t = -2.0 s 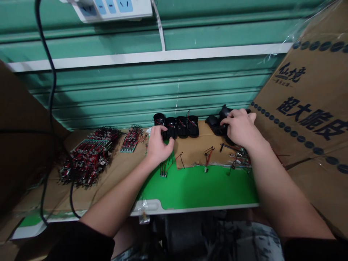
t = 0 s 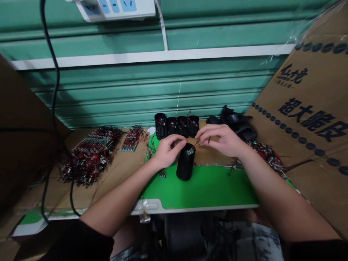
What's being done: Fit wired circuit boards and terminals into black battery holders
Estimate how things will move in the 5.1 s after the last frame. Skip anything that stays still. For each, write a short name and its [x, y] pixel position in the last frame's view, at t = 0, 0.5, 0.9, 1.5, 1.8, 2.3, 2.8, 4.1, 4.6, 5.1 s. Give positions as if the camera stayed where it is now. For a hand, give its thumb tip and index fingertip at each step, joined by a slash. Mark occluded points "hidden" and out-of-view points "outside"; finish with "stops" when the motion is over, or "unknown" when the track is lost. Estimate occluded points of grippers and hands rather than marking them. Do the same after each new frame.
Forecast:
small circuit board with red and black wires: [194, 148] [187, 132] [188, 135] [190, 138] [190, 139] [191, 140] [187, 132] [187, 135] [190, 139] [188, 143]
small circuit board with red and black wires: [196, 147] [189, 132] [189, 136] [192, 137] [193, 137] [194, 138] [196, 143] hidden [211, 165] [211, 165]
left hand: [187, 142]/[188, 141] [189, 142]/[185, 138] [193, 146]/[184, 143] [188, 143]/[186, 145] [187, 145]/[187, 145] [188, 148]/[187, 148] [184, 140]/[183, 143] [189, 142]/[187, 142] [186, 144]/[183, 146] [188, 140]/[185, 143]
right hand: [201, 141]/[200, 145] [197, 136]/[198, 130] [189, 141]/[191, 143] [190, 140]/[193, 143] [191, 142]/[193, 146] [191, 146]/[194, 149] [196, 145]/[198, 149] [187, 148]/[186, 152] [191, 136]/[190, 139] [189, 143]/[188, 146]

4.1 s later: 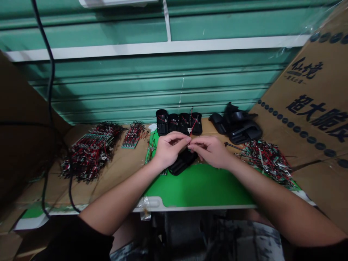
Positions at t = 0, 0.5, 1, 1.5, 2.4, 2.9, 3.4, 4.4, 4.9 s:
black battery holder: [182, 162] [182, 162] [182, 162] [182, 162] [184, 153] [182, 144] [185, 147] stops
small circuit board with red and black wires: [190, 133] [193, 136] [191, 140] [190, 143] [203, 131] [201, 145] [199, 146] stops
left hand: [192, 139]/[189, 139] [188, 142]/[185, 143] [191, 138]/[187, 141] [190, 136]/[186, 139] [190, 156]/[184, 147] [186, 139]/[184, 139] [189, 145]/[188, 139] stops
right hand: [189, 146]/[188, 150] [194, 134]/[192, 136] [192, 141]/[190, 143] [193, 139]/[192, 143] [196, 139]/[193, 132] [190, 146]/[191, 139] [191, 148]/[190, 142] stops

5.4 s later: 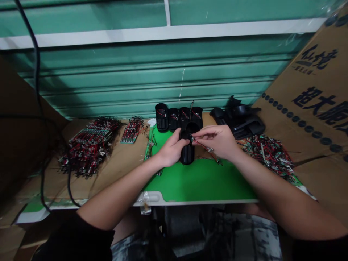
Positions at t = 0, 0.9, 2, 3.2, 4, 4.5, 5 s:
black battery holder: [188, 144] [186, 141] [187, 143] [188, 144] [188, 145] [180, 137] [181, 139]
small circuit board with red and black wires: [200, 144] [199, 141] [197, 145] [197, 147] [197, 148] [186, 136] [189, 136]
left hand: [189, 141]/[190, 133] [190, 137]/[189, 131] [193, 137]/[189, 133] [192, 139]/[189, 133] [193, 139]/[191, 134] [183, 131]/[180, 130] [187, 131]/[183, 131]
right hand: [193, 141]/[193, 137] [192, 140]/[192, 135] [187, 140]/[195, 143] [189, 142]/[195, 143] [190, 139]/[195, 146] [194, 142]/[190, 132] [199, 136]/[199, 130]

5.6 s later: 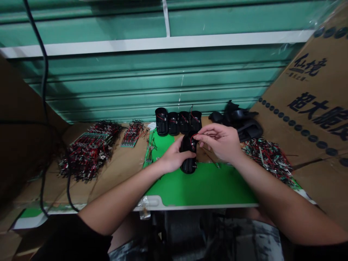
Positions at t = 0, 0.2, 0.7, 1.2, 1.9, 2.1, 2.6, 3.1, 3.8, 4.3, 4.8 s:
black battery holder: [189, 153] [190, 155] [189, 156] [184, 147] [181, 122] [171, 117] [174, 120] [175, 118] stops
black battery holder: hidden hidden hidden hidden hidden hidden hidden hidden [232, 115] [227, 115] [202, 132]
small circuit board with red and black wires: [194, 144] [194, 146] [193, 152] [188, 147] [183, 120] [173, 115] [175, 117] [175, 115] stops
left hand: [197, 156]/[196, 140] [198, 157]/[197, 140] [192, 142]/[197, 139] [189, 139]/[189, 134] [185, 131]/[182, 140] [176, 125]/[174, 134] [173, 129]/[166, 127] [174, 130]/[168, 128] [172, 132]/[167, 128] [173, 134]/[168, 131] unknown
right hand: [195, 137]/[198, 135] [195, 136]/[198, 137] [196, 140]/[193, 139] [187, 175]/[184, 135] [192, 146]/[195, 116] [192, 147]/[192, 124] [191, 151]/[186, 134] [207, 131]/[211, 121] [221, 121]/[229, 117] [225, 121]/[222, 115] [200, 134]/[195, 134]

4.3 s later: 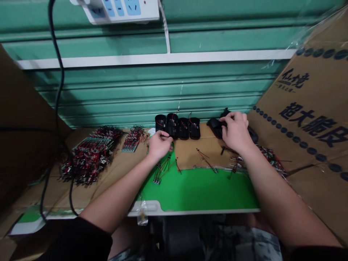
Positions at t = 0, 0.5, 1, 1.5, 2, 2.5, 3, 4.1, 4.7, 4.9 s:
black battery holder: [224, 121] [200, 138] [192, 144] [179, 147] [177, 153] [173, 147] [174, 150] stops
small circuit board with red and black wires: [208, 161] [208, 161] [208, 161] [207, 159] [199, 148] [200, 140] [197, 142] [193, 148] [190, 150] [190, 153]
right hand: [222, 128]/[220, 122] [198, 140]/[193, 139] [194, 143]/[191, 132] [203, 155]/[208, 158] [197, 135]/[202, 139] [202, 133]/[207, 136] [198, 145]/[195, 138] [195, 140]/[196, 143] [190, 151]/[192, 146] [188, 156]/[189, 149]

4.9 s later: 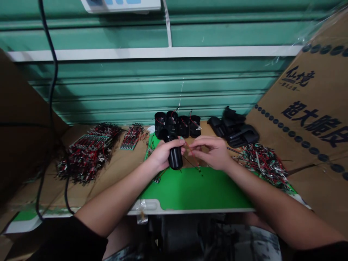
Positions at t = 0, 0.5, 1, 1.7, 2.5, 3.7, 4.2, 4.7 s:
black battery holder: [172, 149] [174, 153] [175, 153] [182, 149] [184, 152] [185, 154] [185, 153] [177, 147]
small circuit board with red and black wires: [190, 152] [195, 141] [196, 145] [200, 144] [198, 148] [196, 156] [194, 155] [188, 150]
left hand: [185, 142]/[183, 143] [189, 147]/[185, 146] [190, 150]/[187, 149] [186, 147]/[186, 142] [191, 147]/[186, 142] [190, 149]/[188, 141] [190, 148]/[187, 142] [181, 138]/[182, 140]
right hand: [188, 154]/[189, 148] [193, 141]/[193, 141] [188, 150]/[185, 144] [191, 147]/[188, 142] [190, 149]/[186, 146] [186, 150]/[191, 155] [187, 148]/[193, 156] [194, 157]/[193, 147]

